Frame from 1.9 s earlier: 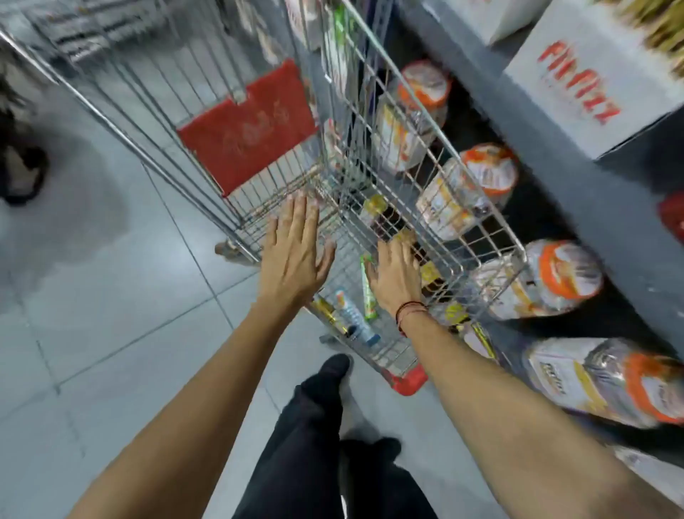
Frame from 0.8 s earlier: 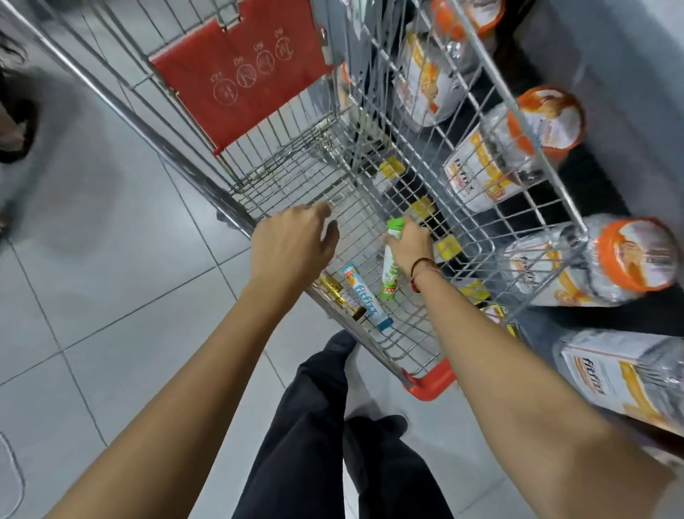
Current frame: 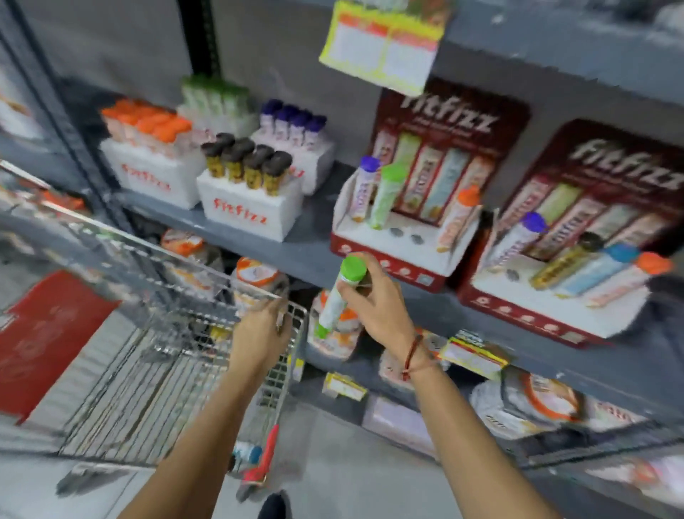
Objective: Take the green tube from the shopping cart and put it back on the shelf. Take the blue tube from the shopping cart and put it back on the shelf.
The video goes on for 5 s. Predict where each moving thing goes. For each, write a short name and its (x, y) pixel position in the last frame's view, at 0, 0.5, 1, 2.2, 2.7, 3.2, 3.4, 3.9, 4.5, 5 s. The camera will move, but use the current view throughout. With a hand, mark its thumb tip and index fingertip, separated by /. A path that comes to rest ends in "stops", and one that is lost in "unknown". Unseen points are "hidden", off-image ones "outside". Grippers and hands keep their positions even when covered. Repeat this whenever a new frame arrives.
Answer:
green fitfizz tube: (339, 296) (506, 289) (556, 281) (558, 247) (555, 250) (548, 253) stops
left hand: (286, 316)/(286, 301) (423, 317)/(425, 294) (436, 336)/(438, 305) (435, 333)/(440, 305) (434, 332)/(439, 305) (438, 329)/(440, 304) (423, 303)/(422, 291) (226, 334)/(231, 325) (150, 418)/(153, 414) (150, 415)/(152, 423)
right hand: (339, 285)/(347, 257) (504, 265)/(516, 235) (557, 248)/(563, 223) (568, 228)/(583, 215) (562, 236)/(575, 211) (552, 244)/(565, 217) (549, 229)/(559, 213) (319, 292)/(321, 286) (232, 434)/(235, 431) (240, 461)/(248, 438)

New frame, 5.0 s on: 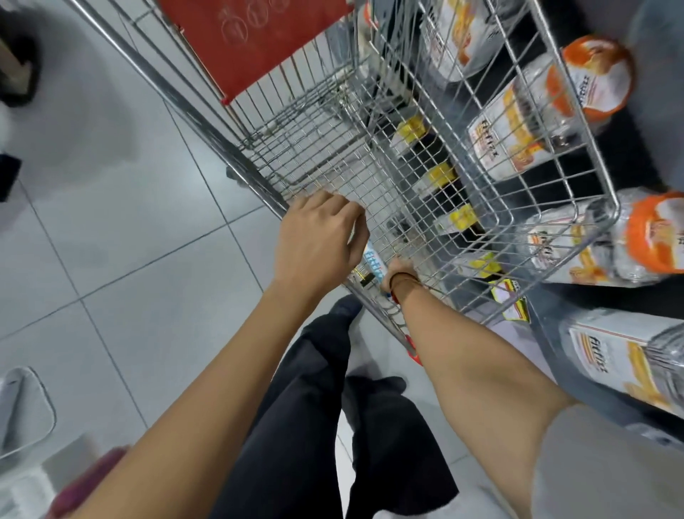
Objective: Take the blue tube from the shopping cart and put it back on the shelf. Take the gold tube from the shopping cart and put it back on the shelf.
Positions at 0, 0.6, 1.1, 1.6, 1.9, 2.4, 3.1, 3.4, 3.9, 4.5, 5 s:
blue fitfizz tube: (375, 263) (412, 243) outside hidden hidden hidden hidden hidden hidden hidden hidden
left hand: (360, 212)/(351, 218) (358, 224)/(351, 227) (541, 224)/(547, 219) outside outside outside outside outside outside (337, 191)/(338, 164) (334, 195)/(331, 189)
right hand: (378, 287)/(392, 271) (420, 241)/(429, 232) outside unknown

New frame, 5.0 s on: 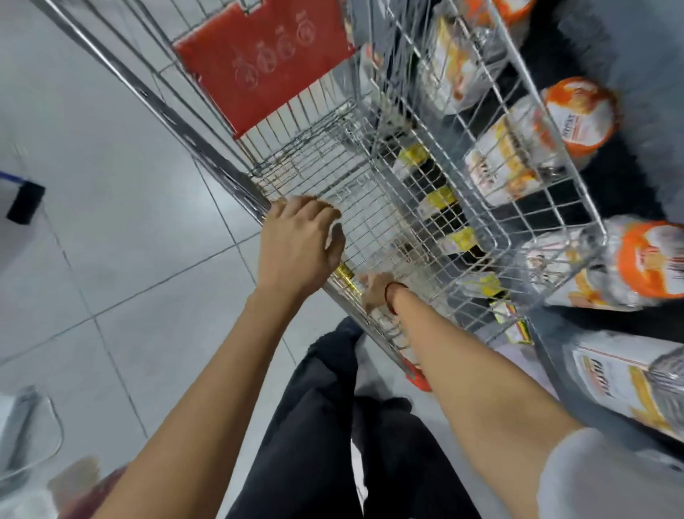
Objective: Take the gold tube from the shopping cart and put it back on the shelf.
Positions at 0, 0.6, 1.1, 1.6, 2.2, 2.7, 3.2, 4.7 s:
gold tube with dark cap: (349, 282) (351, 280) (390, 261) outside outside hidden outside outside
left hand: (336, 226)/(334, 219) (338, 224)/(334, 222) (338, 229)/(335, 226) (598, 245)/(616, 215) outside outside outside outside
right hand: (364, 301)/(363, 283) (359, 295)/(368, 296) (407, 266)/(412, 262) outside unknown

